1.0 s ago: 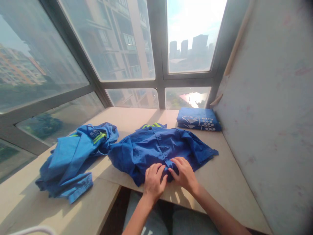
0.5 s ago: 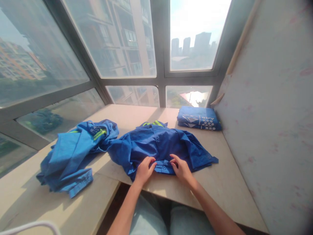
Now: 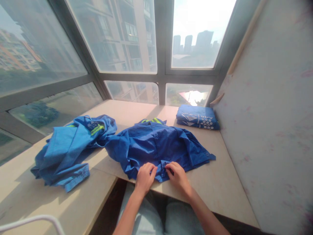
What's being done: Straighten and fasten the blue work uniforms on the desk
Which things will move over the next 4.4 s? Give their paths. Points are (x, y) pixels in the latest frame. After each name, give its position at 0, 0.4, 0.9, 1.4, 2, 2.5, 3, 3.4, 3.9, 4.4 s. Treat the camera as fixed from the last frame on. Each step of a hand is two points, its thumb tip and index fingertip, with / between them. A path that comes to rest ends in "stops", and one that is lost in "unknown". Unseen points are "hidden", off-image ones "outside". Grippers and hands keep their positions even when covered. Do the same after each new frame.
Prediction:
left hand: (156, 167)/(156, 172) (158, 174)/(161, 170) (161, 173)/(161, 169) (162, 171)/(163, 168) (164, 166)/(165, 166) (163, 163)/(165, 162) (165, 165)/(167, 165) (164, 164)/(166, 163) (154, 180)/(162, 177) (160, 161)/(164, 157)
right hand: (167, 171)/(164, 170) (164, 176)/(163, 170) (166, 170)/(165, 172) (167, 168)/(165, 168) (169, 167)/(166, 168) (167, 162)/(166, 164) (169, 162)/(168, 162) (177, 157)/(175, 157) (175, 160)/(175, 155) (167, 163)/(163, 162)

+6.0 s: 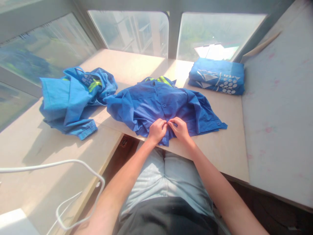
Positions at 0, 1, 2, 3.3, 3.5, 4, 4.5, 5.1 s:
blue work jacket with yellow stripes: (162, 106) (163, 109) (163, 108) (163, 110) (163, 110) (163, 112) (164, 112) (160, 113)
left hand: (166, 124)/(168, 124) (169, 127)/(171, 128) (160, 116)/(163, 112) (161, 115)/(165, 113) (162, 117)/(165, 115) (162, 118)/(165, 117) (158, 119)/(162, 117) (149, 107)/(150, 102)
right hand: (169, 122)/(168, 123) (173, 122)/(171, 121) (165, 113)/(163, 109) (165, 115)/(164, 115) (167, 115)/(166, 114) (166, 117)/(164, 116) (172, 112)/(170, 111) (172, 100)/(171, 95)

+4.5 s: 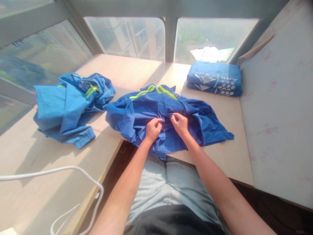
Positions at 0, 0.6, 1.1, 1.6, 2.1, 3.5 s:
left hand: (158, 123)/(163, 121) (149, 112)/(150, 107) (164, 111)/(161, 105) (159, 111)/(163, 109) (160, 111)/(164, 111) (157, 97)/(159, 88)
right hand: (172, 116)/(170, 115) (172, 104)/(170, 99) (167, 106)/(164, 105) (165, 112)/(163, 113) (163, 111)/(163, 112) (161, 95)/(159, 94)

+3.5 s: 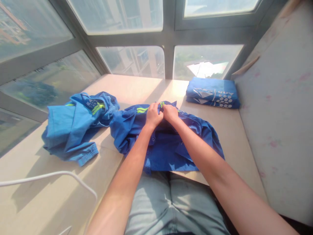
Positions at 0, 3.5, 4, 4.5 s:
blue work jacket with yellow stripes: (164, 134) hidden (81, 118) (81, 118)
right hand: (164, 110)/(162, 109) (184, 138)/(179, 139) (184, 137)/(179, 138) (204, 99)/(203, 98)

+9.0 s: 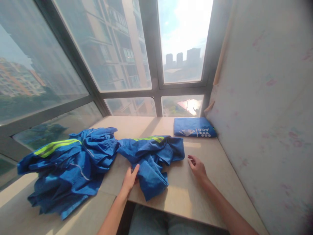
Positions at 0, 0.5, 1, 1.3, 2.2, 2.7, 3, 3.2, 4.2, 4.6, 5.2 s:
blue work jacket with white logo: (152, 159) (150, 159) (160, 157) (160, 159) (164, 159) (164, 159) (163, 159) (163, 159) (160, 161) (162, 161) (158, 161)
left hand: (138, 164)/(136, 166) (141, 166)/(140, 157) (123, 150)/(120, 145) (136, 171)/(138, 166) (155, 185)/(157, 183) (156, 174)/(156, 181) (153, 175)/(155, 183) (153, 176)/(156, 184) (92, 194)/(92, 195) (139, 172)/(141, 165) (148, 177)/(152, 172)
right hand: (189, 160)/(187, 156) (168, 149)/(167, 148) (182, 125)/(182, 127) (183, 144)/(185, 137) (159, 174)/(158, 178) (159, 175)/(157, 177) (156, 178)/(155, 177) (157, 177)/(155, 178) (224, 157)/(225, 157) (171, 134)/(172, 130) (156, 128)/(158, 125)

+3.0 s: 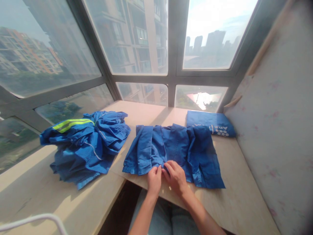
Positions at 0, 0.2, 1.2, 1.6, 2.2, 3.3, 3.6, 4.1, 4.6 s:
blue work jacket with white logo: (174, 151) (173, 151) (170, 153) (173, 154) (168, 152) (169, 156) (164, 162) (160, 166) (159, 165)
left hand: (162, 165)/(162, 173) (162, 166)/(163, 174) (102, 173)/(103, 174) (149, 160)/(151, 154) (157, 167)/(160, 162) (158, 159)/(162, 157) (142, 162)/(148, 157) (140, 165)/(146, 163) (100, 160)/(103, 157)
right hand: (165, 168)/(163, 167) (166, 168)/(164, 168) (245, 160)/(244, 160) (187, 127)/(187, 123) (170, 119)/(172, 115) (174, 158)/(167, 154) (170, 153)/(167, 155) (181, 139)/(180, 142) (218, 128)/(218, 125)

